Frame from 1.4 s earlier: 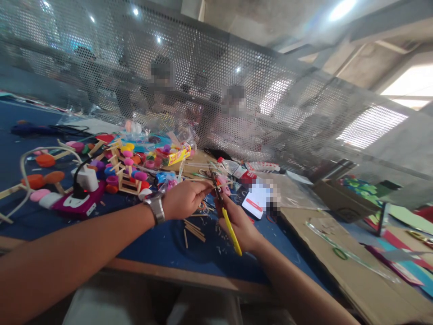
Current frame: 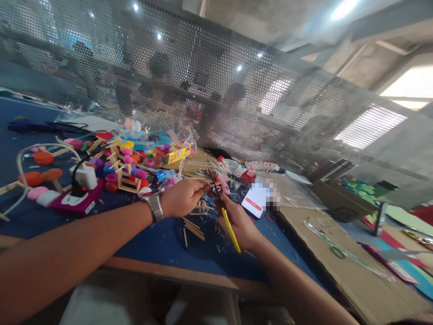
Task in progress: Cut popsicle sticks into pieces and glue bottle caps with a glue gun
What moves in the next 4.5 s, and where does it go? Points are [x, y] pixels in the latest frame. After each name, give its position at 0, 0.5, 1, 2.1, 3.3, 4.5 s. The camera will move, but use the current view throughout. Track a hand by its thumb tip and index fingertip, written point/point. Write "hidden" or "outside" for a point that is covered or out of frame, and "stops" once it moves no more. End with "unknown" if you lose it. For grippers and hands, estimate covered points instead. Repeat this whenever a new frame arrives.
left hand: [210, 188]/[211, 198] [210, 188]/[212, 198] [209, 190]/[210, 202] [210, 189]/[203, 201] [207, 184]/[203, 196] [209, 183]/[204, 195]
right hand: [219, 218]/[217, 211] [218, 218]/[213, 203] [218, 219]/[215, 208] [221, 223]/[220, 216] [210, 208]/[212, 204] [220, 216]/[216, 207]

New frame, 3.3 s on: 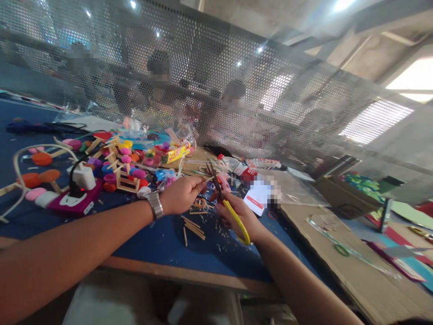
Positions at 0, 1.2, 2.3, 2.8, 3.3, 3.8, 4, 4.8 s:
scissors with yellow and red handles: [223, 200] [229, 201] [229, 198] [232, 196] [229, 197] [230, 196] [234, 195] [229, 197]
thin wooden popsicle sticks: [208, 180] [210, 178] [212, 185] [215, 202] [216, 212] [216, 215] [216, 211] [214, 203]
left hand: [206, 183]/[202, 195] [208, 182]/[204, 193] [211, 187]/[211, 193] [220, 207]/[213, 209] [218, 217]/[214, 220] [218, 219]/[214, 223] [219, 214]/[216, 219] [215, 208]/[207, 213]
right hand: [210, 206]/[212, 203] [220, 215]/[216, 206] [218, 202]/[212, 193] [217, 199]/[217, 189] [212, 201]/[217, 200] [212, 203]/[218, 196] [216, 201]/[222, 194] [211, 206]/[216, 195]

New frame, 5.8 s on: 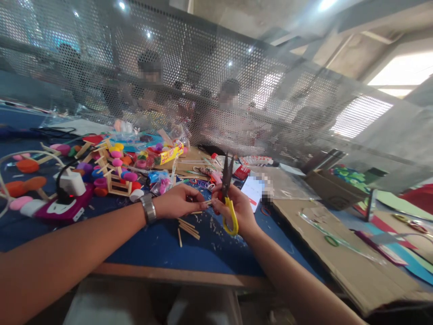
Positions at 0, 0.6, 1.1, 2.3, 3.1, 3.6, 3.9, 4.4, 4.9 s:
scissors with yellow and red handles: [226, 195] [239, 191] [229, 194] [234, 192] [232, 190] [231, 195] [233, 194] [232, 189] [227, 194]
thin wooden popsicle sticks: [208, 202] [210, 192] [212, 196] [211, 192] [220, 189] [228, 195] [230, 197] [216, 174] [225, 187]
left hand: [212, 208]/[202, 211] [206, 193]/[200, 196] [208, 200]/[202, 206] [203, 192]/[200, 196] [208, 192]/[207, 197] [211, 200]/[207, 207] [214, 205]/[209, 209] [203, 185]/[200, 193] [211, 198]/[206, 203]
right hand: [208, 202]/[213, 192] [222, 194]/[224, 187] [209, 200]/[216, 192] [220, 192]/[221, 189] [219, 190]/[221, 188] [217, 197]/[217, 197] [218, 199]/[219, 199] [233, 185]/[218, 190] [216, 190]/[217, 196]

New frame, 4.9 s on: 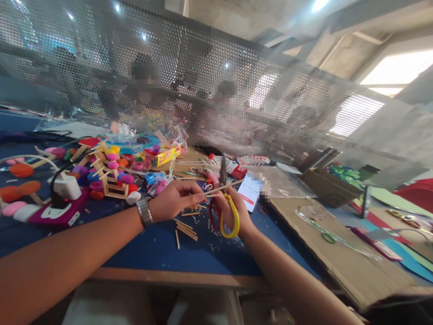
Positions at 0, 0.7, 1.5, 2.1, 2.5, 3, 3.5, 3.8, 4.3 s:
scissors with yellow and red handles: [224, 195] [229, 192] [220, 194] [225, 184] [229, 190] [236, 193] [235, 197] [238, 197] [239, 197]
thin wooden popsicle sticks: [222, 188] [225, 212] [230, 227] [208, 173] [220, 185] [222, 194] [225, 201] stops
left hand: [208, 199]/[204, 204] [211, 216]/[207, 221] [212, 227]/[206, 233] [199, 184]/[196, 191] [206, 194]/[201, 198] [208, 201]/[203, 204] [209, 202]/[203, 206] [211, 204]/[204, 208] [215, 206]/[205, 209]
right hand: [213, 191]/[214, 197] [213, 195]/[219, 190] [202, 209]/[205, 193] [209, 194]/[216, 185] [214, 195]/[215, 191] [218, 192]/[220, 193] [215, 200]/[222, 200] [217, 199]/[223, 200] [220, 200]/[225, 202]

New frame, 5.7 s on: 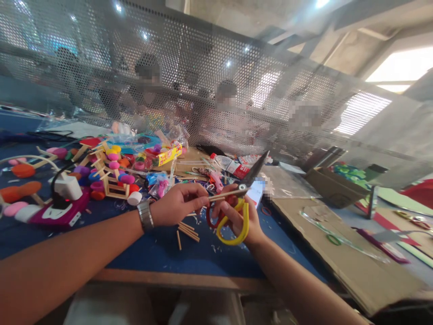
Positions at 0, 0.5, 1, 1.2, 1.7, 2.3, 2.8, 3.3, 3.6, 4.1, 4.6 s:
scissors with yellow and red handles: [238, 197] [231, 198] [226, 200] [227, 200] [224, 201] stops
thin wooden popsicle sticks: [226, 194] [219, 196] [216, 198] [216, 197] [215, 193] [215, 193] [215, 193] [216, 192] [216, 193] [211, 190] [211, 190]
left hand: [213, 201]/[206, 207] [213, 212]/[208, 219] [213, 218]/[209, 226] [215, 223]/[208, 213] [211, 216]/[223, 199] [211, 217]/[220, 204] [212, 216]/[221, 202] [212, 214]/[219, 204] [212, 215]/[220, 203] [213, 216]/[218, 202] [211, 214]/[219, 198]
right hand: [219, 202]/[220, 199] [211, 207]/[216, 205] [208, 210]/[213, 209] [210, 203]/[213, 206] [209, 202]/[212, 212] [209, 204]/[210, 211] stops

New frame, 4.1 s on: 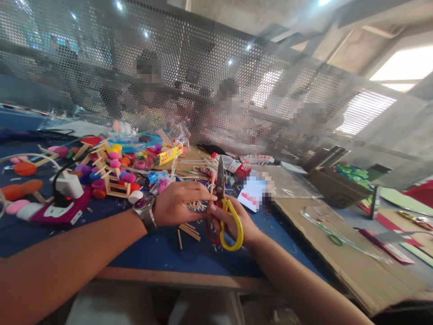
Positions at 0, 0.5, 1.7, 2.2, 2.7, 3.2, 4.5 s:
thin wooden popsicle sticks: [212, 190] [212, 189] [214, 190] [204, 185] [201, 182] stops
left hand: [214, 215]/[219, 201] [212, 214]/[220, 197] [209, 201]/[213, 189] [211, 198]/[207, 199] [210, 189]/[204, 192] [214, 195]/[206, 194] [211, 192]/[206, 196]
right hand: [208, 205]/[209, 211] [208, 204]/[210, 211] [203, 205]/[211, 207] [198, 210]/[206, 210] [205, 200]/[209, 203] [200, 204]/[208, 205] [208, 200]/[208, 202]

